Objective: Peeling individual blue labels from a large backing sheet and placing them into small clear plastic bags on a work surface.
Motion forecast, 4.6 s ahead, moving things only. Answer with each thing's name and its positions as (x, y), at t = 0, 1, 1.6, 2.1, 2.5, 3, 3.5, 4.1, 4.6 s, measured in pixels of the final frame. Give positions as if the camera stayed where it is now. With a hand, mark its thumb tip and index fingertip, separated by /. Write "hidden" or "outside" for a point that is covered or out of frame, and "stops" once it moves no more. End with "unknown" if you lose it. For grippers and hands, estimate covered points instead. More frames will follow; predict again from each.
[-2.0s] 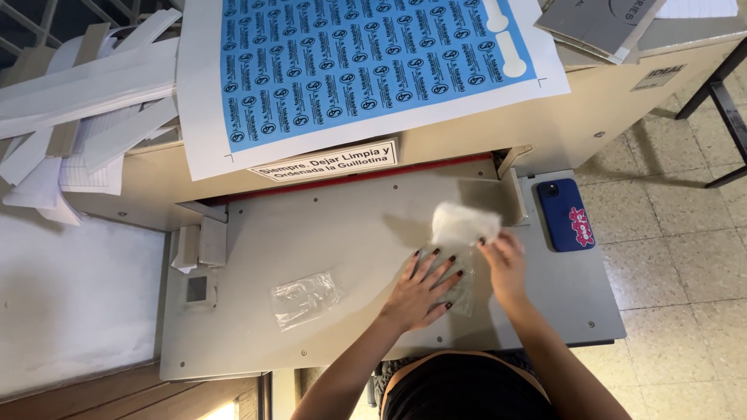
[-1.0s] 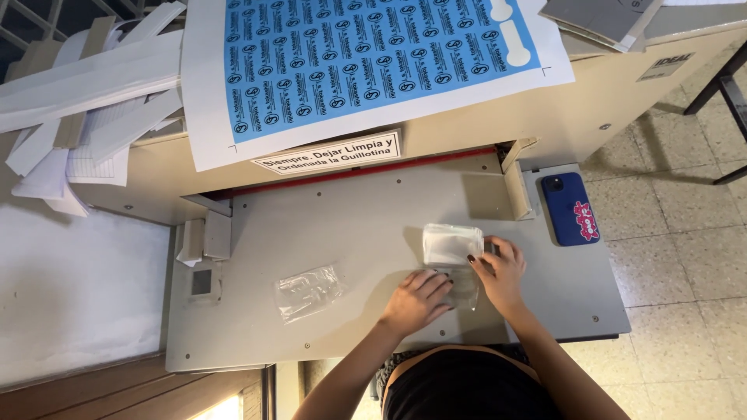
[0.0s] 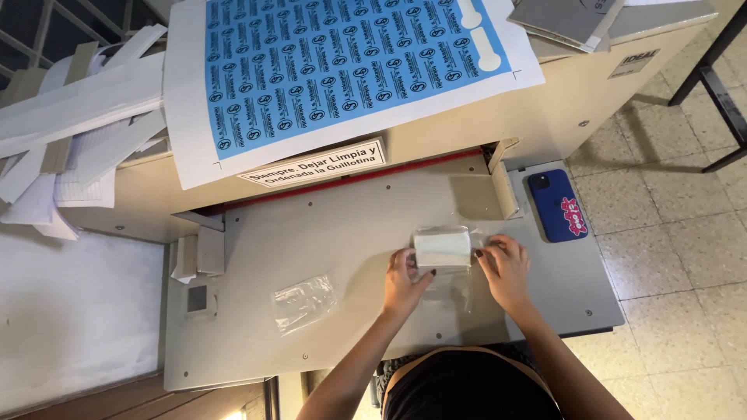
stack of clear plastic bags: (442, 249) (450, 243) (449, 246) (442, 246) (442, 246) (441, 246) (432, 235) (445, 222) (445, 222)
left hand: (431, 272)/(413, 252) (446, 261)/(438, 230) (447, 248)/(446, 220) (426, 282)/(418, 256) (435, 291)/(420, 260) (420, 273)/(408, 253) (434, 279)/(422, 251) (438, 295)/(446, 272) (444, 300)/(442, 264)
right hand: (476, 253)/(481, 256) (464, 247)/(472, 250) (467, 254)/(481, 259) (483, 281)/(479, 263) (484, 284)/(474, 280) (477, 268)/(479, 248) (459, 255)/(463, 233) (468, 286)/(461, 265) (468, 301)/(468, 272)

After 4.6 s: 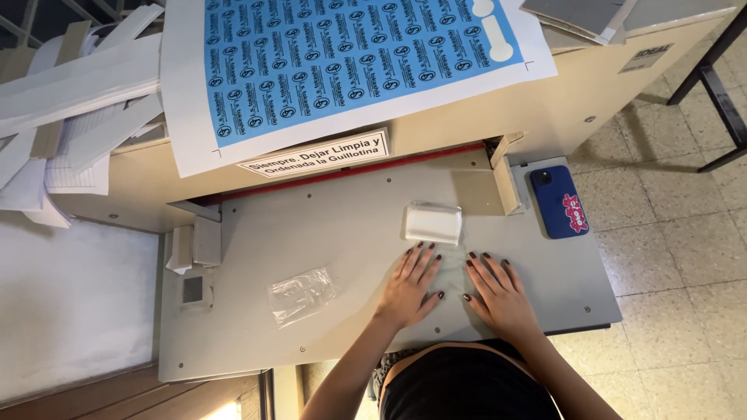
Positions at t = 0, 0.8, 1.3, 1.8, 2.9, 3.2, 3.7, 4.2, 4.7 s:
small clear plastic bag: hidden hidden hidden hidden hidden hidden (450, 282) (427, 285) (373, 302)
blue label: hidden hidden (506, 40) (490, 43) (491, 167) (473, 283) (490, 238) (486, 231) (407, 294)
left hand: (442, 294)/(440, 259) (444, 209)/(448, 196) (488, 77)/(492, 45) (487, 68)/(496, 47) (502, 211)/(507, 202) (463, 278)/(455, 257) (443, 285)/(447, 277) (417, 288)/(421, 284) (401, 329)/(389, 322)
right hand: (466, 296)/(467, 267) (513, 240)/(516, 218) (500, 69)/(510, 98) (490, 76)/(493, 85) (494, 195)/(483, 197) (485, 279)/(479, 283) (485, 273)/(490, 249) (475, 263)/(485, 241) (419, 308)/(416, 301)

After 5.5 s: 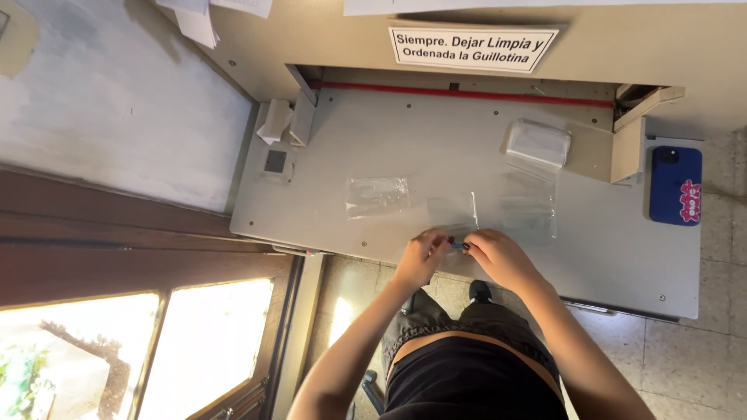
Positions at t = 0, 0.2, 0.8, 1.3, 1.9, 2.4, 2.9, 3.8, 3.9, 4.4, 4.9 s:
small clear plastic bag: (452, 218) (452, 218) (452, 218) (452, 218) (468, 226) stops
blue label: (458, 245) (457, 248) (462, 249) (464, 252) (461, 256) (462, 259) (460, 258) (459, 259) (459, 259) (460, 256) (462, 254)
left hand: (448, 242)/(452, 239) (448, 249)/(444, 248) (450, 249)/(446, 247) (450, 253)/(450, 253) (448, 257)/(453, 237) (448, 259)/(446, 242) (445, 256)/(446, 239) (446, 258)/(446, 243) (446, 258)/(445, 243) (448, 255)/(447, 242) (448, 251)/(447, 239)
right hand: (469, 246)/(465, 245) (466, 248)/(467, 250) (473, 244)/(482, 251) (473, 253)/(478, 258) (474, 257)/(478, 264) (474, 262)/(480, 268) (472, 261)/(478, 268) (471, 259)/(477, 265) stops

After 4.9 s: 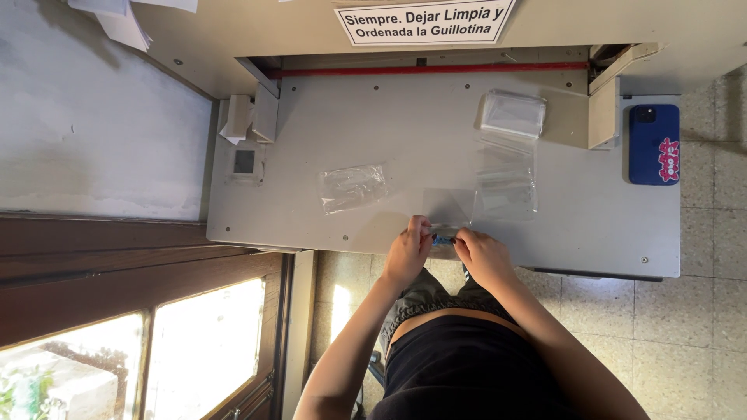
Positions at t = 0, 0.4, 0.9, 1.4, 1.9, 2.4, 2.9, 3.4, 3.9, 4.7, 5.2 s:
small clear plastic bag: (447, 216) (446, 217) (446, 218) (446, 218) (447, 218) (448, 221) (431, 200) (427, 176) (442, 178) stops
small clear plastic bag: (507, 192) (507, 192) (507, 192) (507, 192) (507, 192) (507, 192) (507, 192) (526, 196) (579, 216) (677, 198) (677, 198)
blue label: (444, 240) (444, 240) (445, 240) (444, 240) (444, 241) (443, 239) (441, 211) (422, 201) (435, 198) stops
left hand: (430, 239)/(427, 227) (430, 239)/(428, 227) (433, 242)/(430, 229) (431, 242)/(430, 230) (432, 244)/(432, 231) (430, 246)/(425, 233) (452, 257)/(447, 217) (462, 204)/(470, 176) (544, 235)/(557, 207) outside outside
right hand: (456, 241)/(460, 245) (457, 241)/(460, 245) (455, 242)/(462, 246) (456, 243)/(462, 248) (454, 242)/(463, 248) (455, 239)/(482, 249) (490, 225)/(500, 226) (508, 250)/(526, 221) (560, 256)/(579, 224) (738, 134)/(745, 113) outside

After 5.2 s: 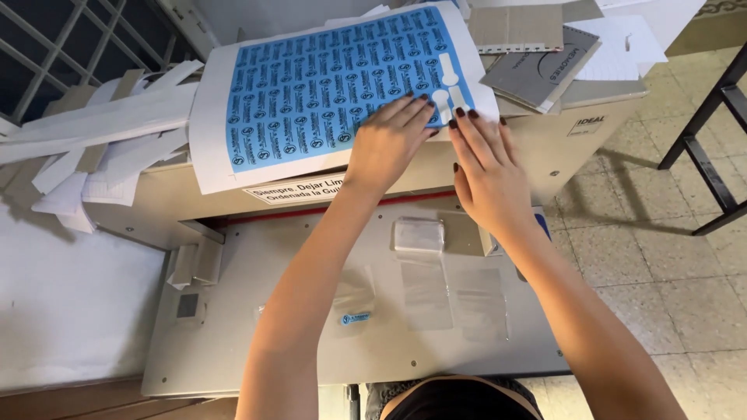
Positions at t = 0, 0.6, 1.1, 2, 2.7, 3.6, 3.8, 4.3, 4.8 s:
blue label: hidden (417, 114) (363, 92) (497, 311) (484, 320) stops
left hand: (431, 126)/(430, 109) (425, 120)/(421, 111) (357, 103)/(364, 98) (481, 326)/(481, 315) (474, 317)/(476, 312) (475, 326)/(472, 314) stops
right hand: (461, 163)/(450, 127) (465, 165)/(450, 129) (464, 172)/(454, 139) (510, 321)/(507, 320) (496, 322)/(493, 323) (495, 325)/(499, 328) stops

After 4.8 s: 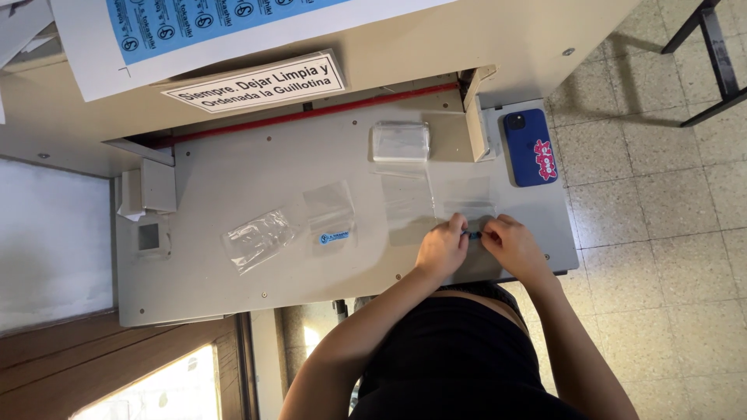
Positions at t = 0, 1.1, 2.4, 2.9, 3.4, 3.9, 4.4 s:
small clear plastic bag: (468, 207) (471, 209) (361, 220) (328, 228) (324, 228) (313, 264) (313, 264)
small clear plastic bag: (409, 205) (409, 205) (409, 205) (415, 220) (411, 227) stops
blue label: (473, 234) (478, 234) hidden (333, 249) (331, 242) (318, 263) (318, 263)
left hand: (463, 238)/(463, 229) (470, 253)/(471, 222) (370, 228)/(375, 218) (336, 268)/(341, 242) (319, 228)/(331, 225) outside outside
right hand: (481, 237)/(487, 238) (508, 223)/(520, 223) (430, 234)/(425, 234) (426, 268)/(413, 241) (431, 209)/(425, 178) (449, 26)/outside outside

